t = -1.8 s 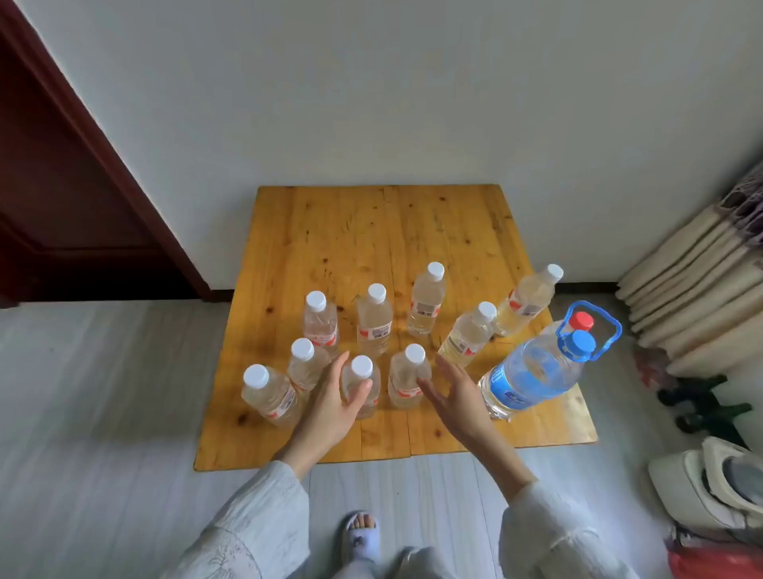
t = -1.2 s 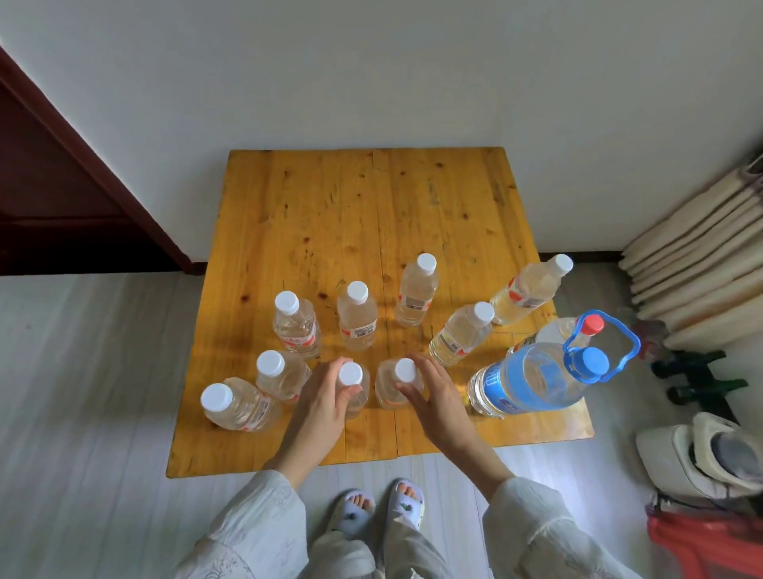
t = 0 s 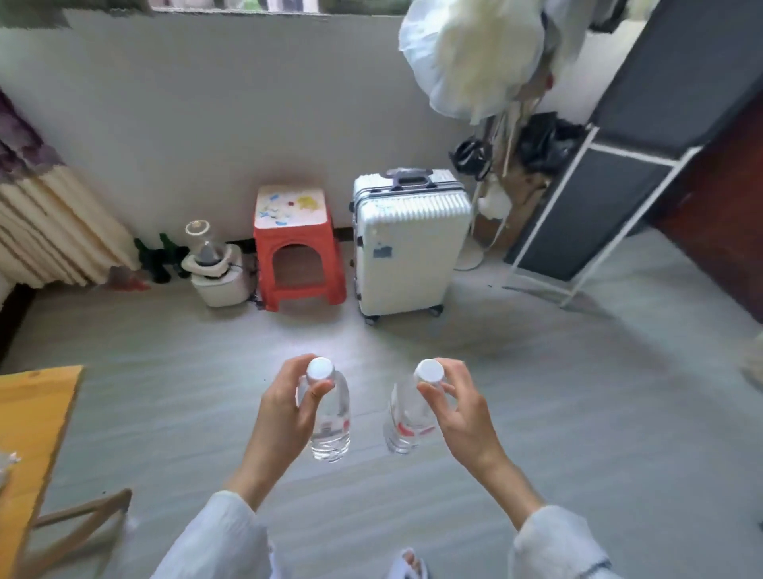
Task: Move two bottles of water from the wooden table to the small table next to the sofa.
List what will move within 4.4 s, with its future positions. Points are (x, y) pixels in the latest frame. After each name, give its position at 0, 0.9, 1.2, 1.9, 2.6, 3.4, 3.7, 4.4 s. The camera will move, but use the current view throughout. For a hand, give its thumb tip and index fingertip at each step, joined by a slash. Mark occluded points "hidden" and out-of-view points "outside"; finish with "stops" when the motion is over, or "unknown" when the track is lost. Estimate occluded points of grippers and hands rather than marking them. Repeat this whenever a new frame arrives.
small clear water bottle with white cap: (327, 412) outside outside outside outside outside outside outside
small clear water bottle with white cap: (412, 408) outside outside outside outside outside outside outside
left hand: (335, 377)/(321, 362) outside outside outside outside outside outside outside
right hand: (418, 381)/(419, 368) outside outside outside outside outside outside outside

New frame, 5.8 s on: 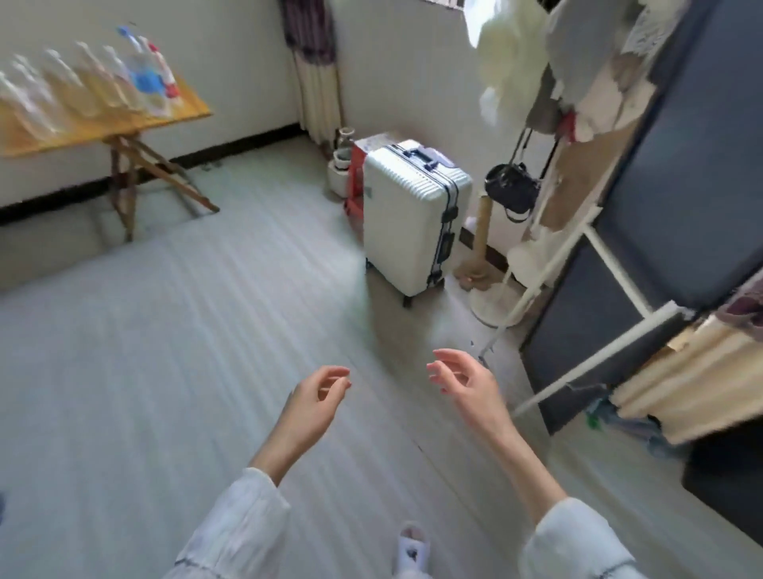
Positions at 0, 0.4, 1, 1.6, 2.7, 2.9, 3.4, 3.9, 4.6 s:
small clear water bottle with white cap: (26, 110) (26, 110) (26, 110) (26, 110) (26, 110) (31, 108) (37, 116) (59, 112) (149, 114)
small clear water bottle with white cap: (43, 100) (43, 100) (43, 100) (43, 100) (43, 100) (43, 100) (48, 98) (87, 95) (152, 115)
left hand: (346, 378)/(354, 373) (233, 235)/(242, 229) (145, 153)/(151, 146) (88, 93)/(94, 92) outside (9, 71)/outside (14, 80)/(7, 78) (35, 70)/(35, 70) (124, 69)/(133, 68)
right hand: (433, 367)/(430, 358) (308, 216)/(303, 211) (195, 121)/(192, 120) (131, 72)/(131, 73) (34, 55)/(40, 59) (26, 62)/(33, 60) (26, 71)/(28, 67) (63, 64)/(73, 64) (123, 70)/(143, 82)

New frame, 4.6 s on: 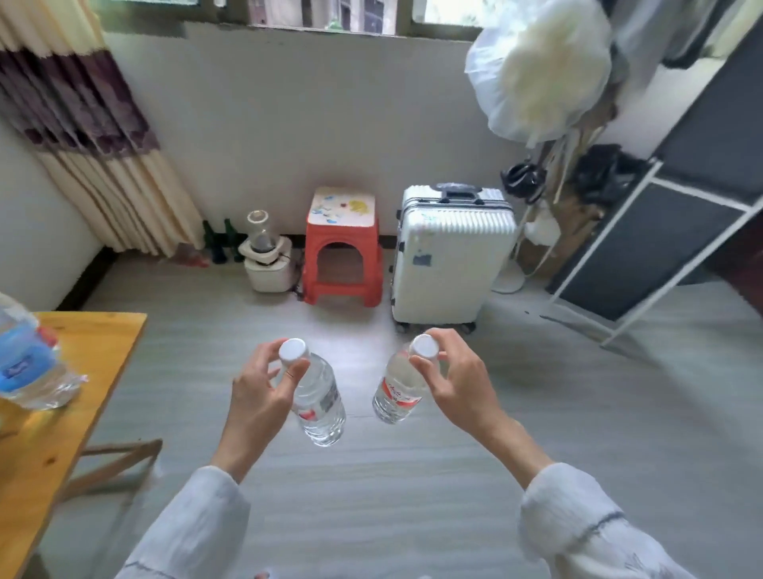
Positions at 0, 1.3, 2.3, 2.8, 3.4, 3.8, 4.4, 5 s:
small clear water bottle with white cap: (314, 395) outside outside outside outside outside outside outside
small clear water bottle with white cap: (403, 382) outside outside outside outside outside outside outside
left hand: (306, 360)/(301, 344) outside outside outside outside outside outside outside
right hand: (411, 351)/(419, 340) outside outside outside outside outside outside outside

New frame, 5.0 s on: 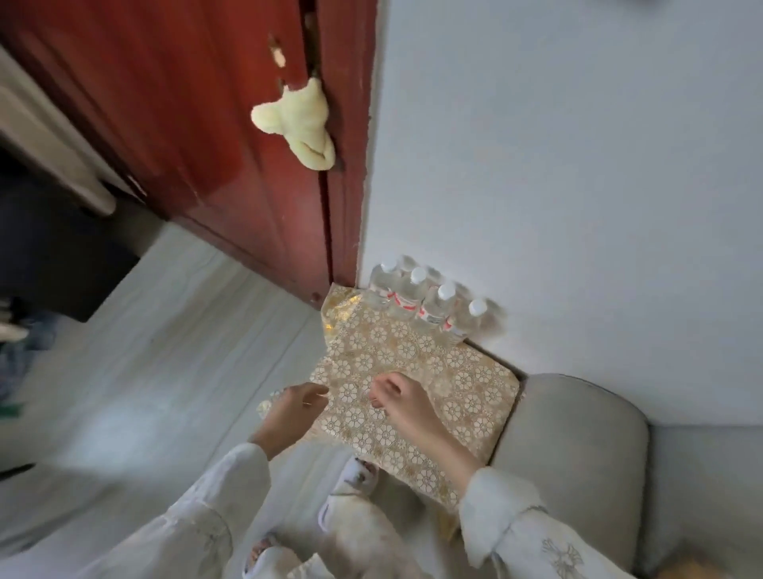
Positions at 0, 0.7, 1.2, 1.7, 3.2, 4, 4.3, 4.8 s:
left hand: (323, 401)/(327, 394) outside unknown
right hand: (369, 383)/(367, 387) outside unknown

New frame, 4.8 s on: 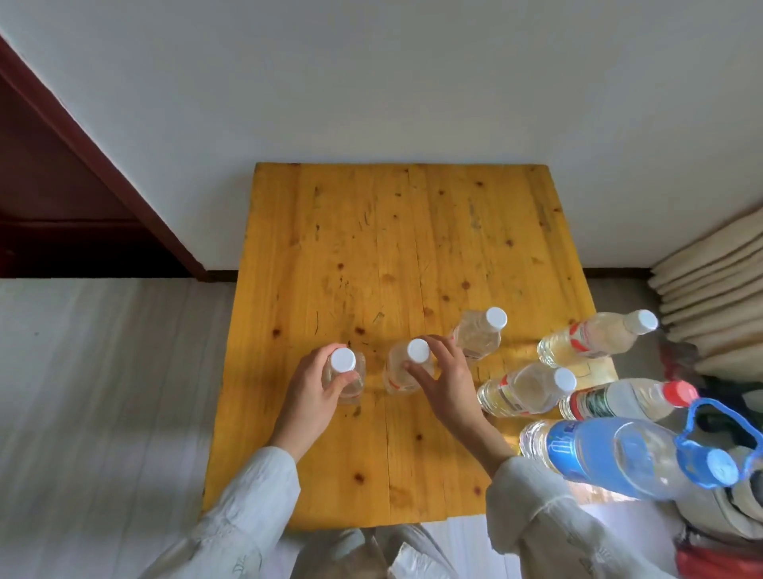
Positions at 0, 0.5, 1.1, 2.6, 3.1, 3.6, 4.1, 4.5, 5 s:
small clear water bottle with white cap: (346, 374) (390, 423) outside hidden hidden hidden hidden hidden hidden
small clear water bottle with white cap: (407, 365) (461, 438) outside hidden hidden hidden hidden hidden hidden
left hand: (354, 369)/(348, 344) (420, 383)/(420, 365) outside unknown
right hand: (402, 362)/(415, 342) (487, 427)/(501, 408) outside unknown

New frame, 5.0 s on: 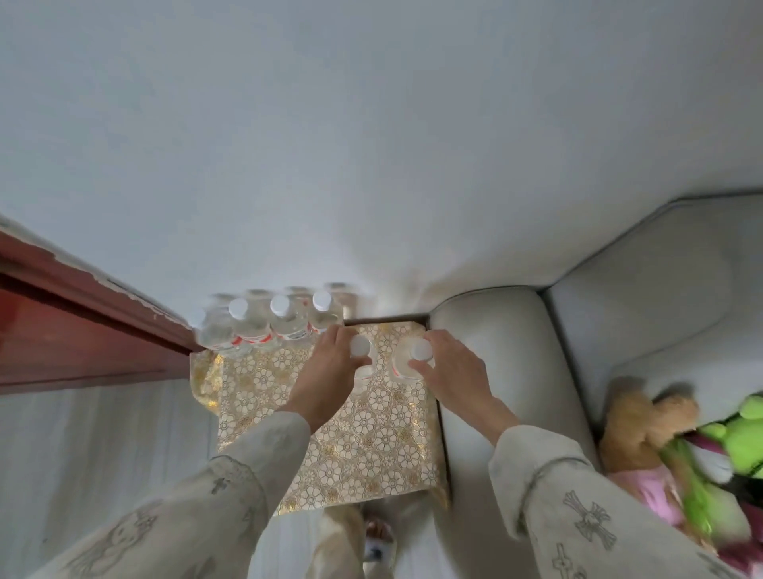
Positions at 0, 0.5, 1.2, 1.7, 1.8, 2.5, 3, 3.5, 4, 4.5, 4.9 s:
small clear water bottle with white cap: (360, 357) (365, 309) (357, 316) (357, 316) (357, 316) hidden hidden hidden hidden hidden hidden
small clear water bottle with white cap: (411, 357) (394, 307) (390, 313) (390, 313) (390, 313) hidden hidden hidden hidden hidden hidden
left hand: (367, 357)/(355, 334) (370, 307)/(362, 294) (341, 372)/(333, 353) outside outside unknown
right hand: (412, 355)/(424, 334) (392, 300)/(401, 285) (377, 369)/(385, 347) outside outside unknown

